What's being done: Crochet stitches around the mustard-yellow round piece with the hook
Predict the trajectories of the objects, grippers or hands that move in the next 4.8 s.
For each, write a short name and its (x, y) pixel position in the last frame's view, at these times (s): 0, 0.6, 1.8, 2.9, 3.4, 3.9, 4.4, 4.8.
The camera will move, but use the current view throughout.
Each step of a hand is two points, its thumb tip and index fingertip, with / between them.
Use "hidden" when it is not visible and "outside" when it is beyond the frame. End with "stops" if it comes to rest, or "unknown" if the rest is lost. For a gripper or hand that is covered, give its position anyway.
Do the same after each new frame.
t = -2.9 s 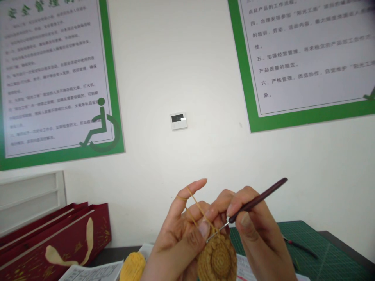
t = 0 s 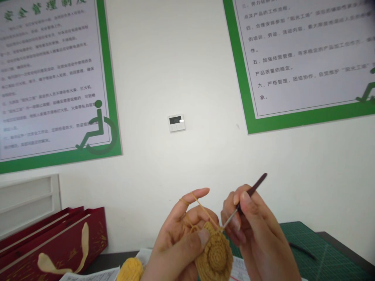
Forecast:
mustard-yellow round crochet piece: (215, 254) (216, 244) (220, 247) (222, 261) (215, 250) (223, 240) (223, 242) (222, 239)
crochet hook with dark maroon handle: (243, 203) (257, 212) (267, 223) (247, 207) (245, 209) (249, 201) (247, 202) (252, 201)
left hand: (210, 224)/(206, 190) (215, 221)/(201, 184) (222, 223)/(198, 187) (225, 245)/(212, 186) (223, 222)/(205, 191) (215, 220)/(204, 192) (217, 222)/(201, 189) (215, 221)/(200, 192)
right hand: (242, 192)/(235, 213) (235, 214)/(231, 214) (240, 222)/(235, 220) (247, 194)/(239, 216) (225, 212)/(221, 215) (238, 201)/(232, 206) (240, 204)/(232, 209) (244, 202)/(236, 207)

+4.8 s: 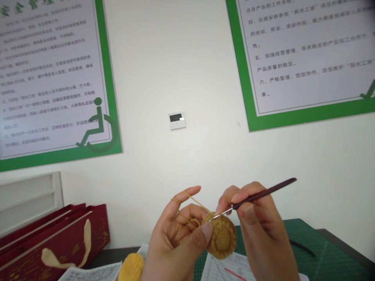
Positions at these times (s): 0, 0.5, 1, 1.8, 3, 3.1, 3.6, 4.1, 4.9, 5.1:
mustard-yellow round crochet piece: (221, 237) (215, 236) (217, 235) (216, 239) (218, 239) (218, 239) (214, 230) (212, 233) (217, 234) (212, 239)
crochet hook with dark maroon handle: (252, 198) (257, 198) (279, 246) (261, 247) (267, 231) (265, 235) (240, 250) (286, 231) (259, 216) (267, 239)
left hand: (214, 219)/(199, 189) (210, 213)/(198, 191) (208, 214)/(199, 191) (205, 213)/(196, 188) (207, 216)/(195, 186) (210, 218)/(196, 187) (212, 211)/(179, 176) (204, 209)/(178, 174) (208, 215)/(196, 181) (220, 222)/(199, 182)
right hand: (244, 199)/(236, 204) (251, 202)/(239, 207) (245, 237)/(241, 232) (249, 247)/(248, 237) (245, 224)/(247, 229) (241, 228)/(244, 231) (226, 229)/(227, 239) (248, 225)/(241, 223) (237, 217)/(231, 215) (233, 229)/(227, 224)

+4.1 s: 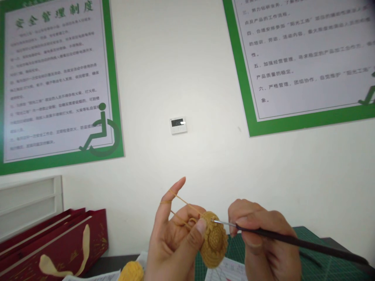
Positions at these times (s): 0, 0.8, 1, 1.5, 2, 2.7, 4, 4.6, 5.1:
mustard-yellow round crochet piece: (213, 240) (218, 241) (213, 245) (213, 247) (214, 252) (221, 267) (212, 237) (223, 251) (215, 255)
crochet hook with dark maroon handle: (284, 239) (258, 223) (266, 246) (261, 232) (247, 216) (250, 212) (241, 211) (261, 253) (250, 213)
left hand: (205, 215)/(180, 180) (209, 221)/(198, 187) (221, 228)/(200, 188) (221, 226)/(202, 188) (223, 232)/(188, 178) (236, 262)/(217, 188) (202, 215)/(180, 182) (226, 248)/(199, 186) (206, 248)/(204, 186)
right hand: (247, 232)/(241, 229) (237, 224)/(231, 222) (234, 236)/(227, 230) (242, 232)/(234, 227) (245, 219)/(231, 224) (253, 202)/(243, 222) (226, 208)/(223, 217) (238, 247)/(239, 236) (254, 205)/(244, 220)

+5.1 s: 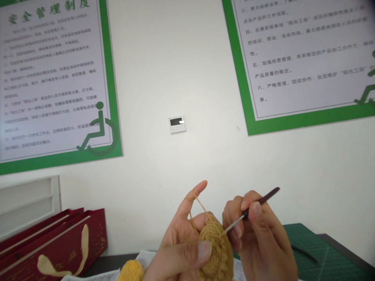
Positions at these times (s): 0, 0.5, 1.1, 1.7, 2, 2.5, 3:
mustard-yellow round crochet piece: (216, 252) (225, 252) (219, 247) (218, 256) (216, 244) (213, 234) (211, 231)
crochet hook with dark maroon handle: (250, 211) (252, 248) (243, 211) (268, 213) (241, 206) (255, 206) (265, 207)
left hand: (207, 245)/(204, 185) (224, 248)/(209, 186) (219, 240)/(199, 181) (209, 251)/(215, 190) (218, 236)/(205, 186) (221, 232)/(202, 188) (220, 229)/(199, 192)
right hand: (254, 203)/(244, 217) (242, 247)/(244, 243) (241, 199)/(239, 222) (265, 211)/(251, 218) (238, 201)/(235, 216) (243, 207)/(238, 211) (249, 208)/(244, 208)

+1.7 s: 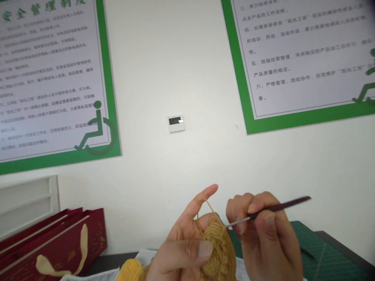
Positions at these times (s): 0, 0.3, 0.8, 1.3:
mustard-yellow round crochet piece: (217, 254) (215, 242) (213, 232) (210, 229)
crochet hook with dark maroon handle: (268, 210) (240, 204) (254, 204) (265, 204)
left hand: (209, 249)/(214, 189) (218, 234)/(204, 184) (221, 229)/(202, 186) (219, 227)/(198, 191)
right hand: (265, 208)/(251, 216) (238, 199)/(234, 214) (243, 205)/(238, 209) (248, 206)/(243, 206)

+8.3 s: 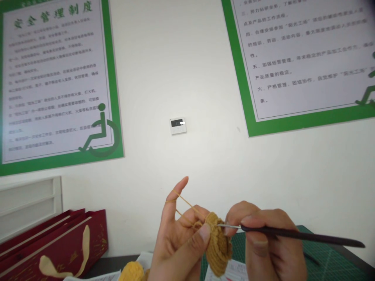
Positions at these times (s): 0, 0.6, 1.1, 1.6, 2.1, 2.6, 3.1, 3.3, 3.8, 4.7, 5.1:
mustard-yellow round crochet piece: (217, 244) (217, 247) (207, 238) (211, 245) (213, 248) (211, 249) (211, 252) (211, 252) (209, 250) (212, 239) (212, 242)
crochet hook with dark maroon handle: (287, 234) (241, 213) (266, 249) (275, 249) (277, 245) (264, 226) (250, 213) (248, 211) (241, 213) (261, 219) (254, 214)
left hand: (209, 224)/(183, 180) (211, 226)/(197, 187) (215, 223)/(195, 187) (224, 228)/(198, 185) (225, 232)/(198, 184) (222, 234)/(189, 179) (220, 236)/(192, 180) (220, 236)/(192, 180) (220, 231)/(191, 180) (218, 223)/(190, 185) (220, 228)/(189, 182)
right hand: (254, 231)/(249, 227) (236, 218)/(226, 220) (232, 235)/(230, 228) (239, 236)/(236, 232) (244, 237)/(238, 233) (255, 225)/(243, 227) (250, 206)/(239, 218) (247, 204)/(238, 220) (238, 204)/(231, 227) (249, 210)/(242, 219) (247, 209)/(237, 221)

